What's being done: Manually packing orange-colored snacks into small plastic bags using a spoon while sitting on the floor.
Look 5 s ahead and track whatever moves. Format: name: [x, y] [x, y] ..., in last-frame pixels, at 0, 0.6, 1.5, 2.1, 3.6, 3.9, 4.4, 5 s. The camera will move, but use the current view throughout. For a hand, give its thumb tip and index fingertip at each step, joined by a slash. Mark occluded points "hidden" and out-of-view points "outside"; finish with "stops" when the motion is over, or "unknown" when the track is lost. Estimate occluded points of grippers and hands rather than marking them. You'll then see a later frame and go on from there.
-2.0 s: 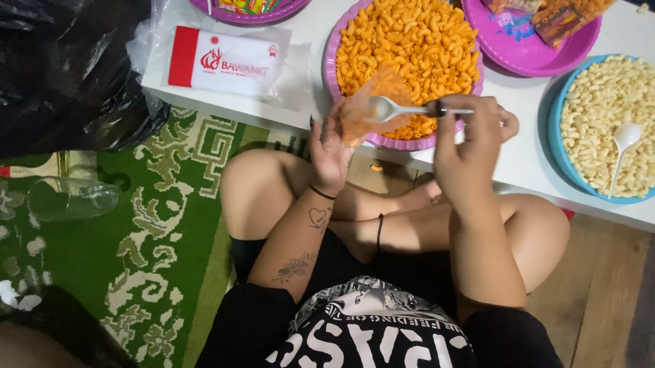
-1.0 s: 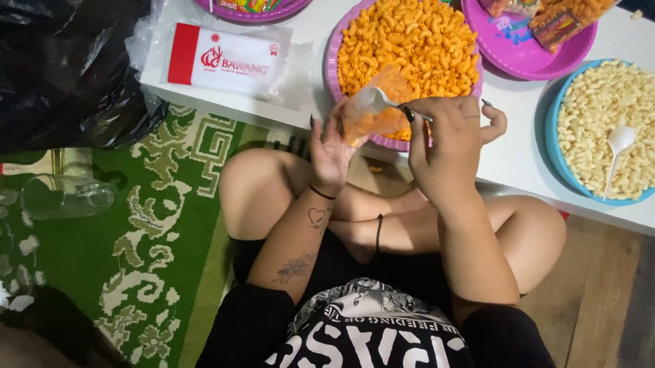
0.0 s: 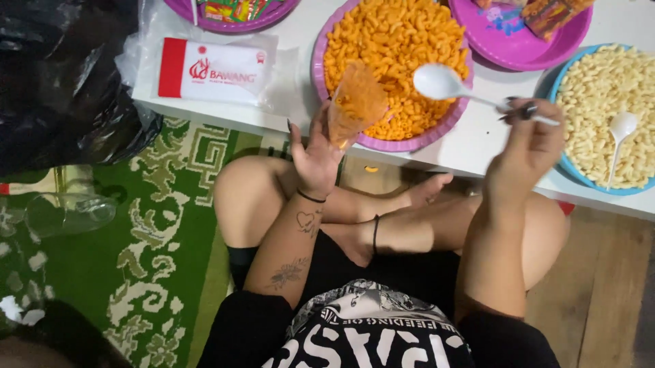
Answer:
white plastic spoon: [473, 95] [418, 115] [415, 116] [438, 110] [371, 129] [371, 128] [427, 94] [419, 111]
right hand: [524, 111]/[529, 105] [429, 114]/[430, 112] [431, 120]/[430, 116] [474, 115]/[475, 116] [399, 137]/[387, 133] [405, 141]/[385, 133] [472, 105]/[482, 101] [445, 115]/[444, 114]

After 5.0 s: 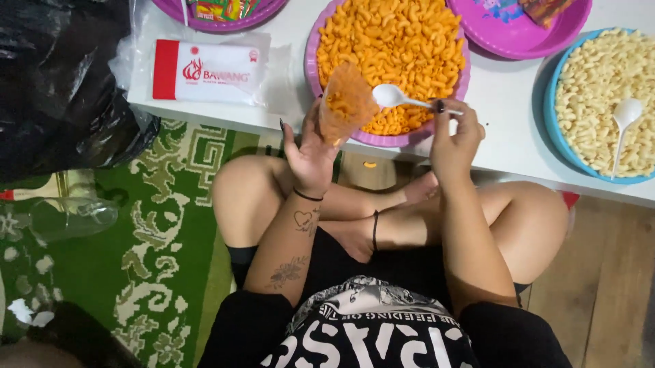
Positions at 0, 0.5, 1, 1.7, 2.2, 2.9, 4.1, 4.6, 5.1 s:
white plastic spoon: [412, 102] [434, 104] [407, 107] [405, 107] [412, 104] [450, 95] [373, 118] [373, 120] [440, 89]
right hand: [439, 105]/[438, 105] [460, 106]/[456, 103] [420, 120]/[408, 110] [418, 120]/[409, 112] [438, 111]/[433, 107] [500, 104]/[504, 100] [405, 125]/[396, 118] [395, 126]/[381, 122] [479, 106]/[489, 91]

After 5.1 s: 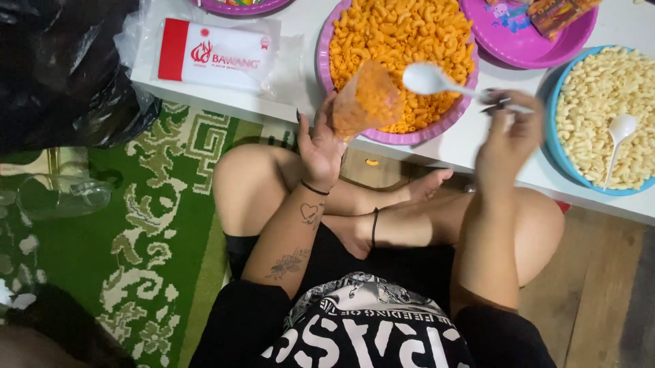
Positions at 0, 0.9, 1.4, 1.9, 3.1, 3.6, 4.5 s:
white plastic spoon: [458, 90] [422, 105] [420, 104] [458, 109] [388, 108] [464, 91] [413, 116]
right hand: [496, 109]/[507, 94] [451, 107]/[447, 105] [449, 108]/[444, 107] [513, 119]/[516, 117] [414, 109]/[407, 105] [521, 103]/[525, 99] [437, 117]/[434, 116]

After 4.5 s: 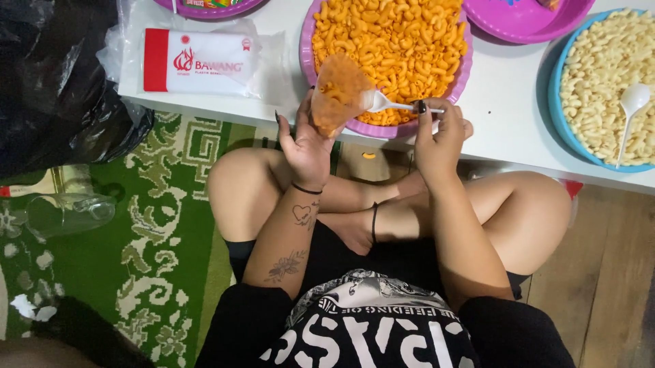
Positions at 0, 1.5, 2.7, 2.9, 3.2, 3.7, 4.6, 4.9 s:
small clear plastic snack bag: [339, 95] [343, 92] [353, 98] [352, 97] [351, 98] [350, 98] [337, 93] [322, 91]
white plastic spoon: [398, 106] [444, 103] [366, 105] [368, 110] [365, 105] [363, 109] [426, 84] [387, 101]
left hand: [280, 117]/[312, 88] [284, 118]/[315, 89] [292, 116]/[322, 87] [292, 114]/[322, 86] [290, 115]/[321, 85] [291, 114]/[322, 85] [272, 120]/[301, 89] [264, 120]/[295, 88]
right hand: [424, 106]/[420, 105] [495, 112]/[498, 106] [394, 106]/[385, 102] [394, 110]/[383, 106] [392, 110]/[382, 107] [388, 116]/[374, 112] [463, 93]/[462, 92] [410, 110]/[403, 102]

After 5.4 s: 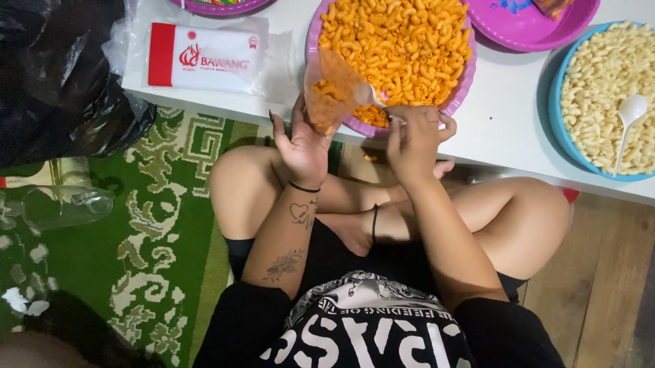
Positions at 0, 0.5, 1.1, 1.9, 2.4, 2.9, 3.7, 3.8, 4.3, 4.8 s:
small clear plastic snack bag: [332, 91] [328, 89] [343, 92] [339, 88] [340, 91] [346, 91] [359, 103] stops
white plastic spoon: [381, 104] [391, 101] [434, 100] [416, 101] [411, 101] [449, 95] [372, 118] [368, 121] [362, 125] [357, 129]
left hand: [272, 116]/[306, 87] [270, 115]/[302, 86] [285, 116]/[314, 87] [280, 114]/[308, 86] [279, 115]/[310, 87] [285, 113]/[316, 87] [298, 117]/[328, 87] stops
right hand: [393, 118]/[388, 109] [418, 107]/[413, 104] [495, 107]/[501, 101] [449, 105]/[449, 103] [441, 103]/[437, 101] [505, 100]/[510, 96] [410, 105]/[402, 100] [399, 111]/[393, 108] [395, 117]/[388, 114] [382, 126]/[375, 120]

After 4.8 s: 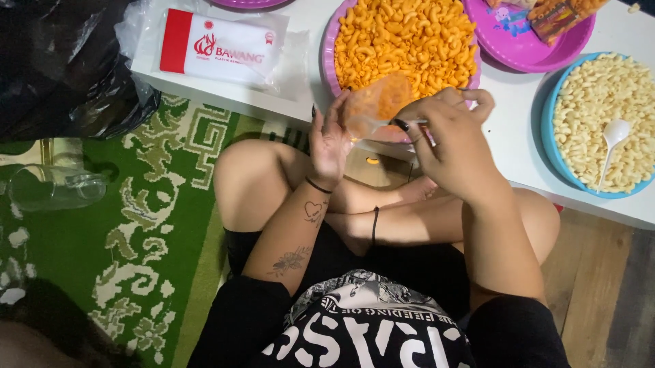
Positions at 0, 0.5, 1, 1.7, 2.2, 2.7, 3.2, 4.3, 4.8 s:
small clear plastic snack bag: [374, 105] [373, 101] [372, 96] [379, 88] [420, 100] [419, 127] [415, 105] [382, 114] [360, 105]
white plastic spoon: [389, 123] [396, 115] [453, 111] [442, 118] [427, 126] stops
left hand: [316, 111]/[347, 89] [315, 112]/[345, 90] [314, 111]/[344, 91] [355, 143]/[343, 85] [386, 165]/[379, 101] [386, 188]/[403, 123] [355, 122]/[397, 110] [339, 114]/[368, 106] [301, 107]/[330, 108]
right hand: [406, 124]/[401, 118] [424, 114]/[416, 113] [480, 126]/[484, 118] [404, 116]/[412, 112] [443, 120]/[446, 115] [436, 152]/[435, 150] [446, 142]/[444, 132] [427, 108]/[428, 87] [427, 21]/[429, 15]

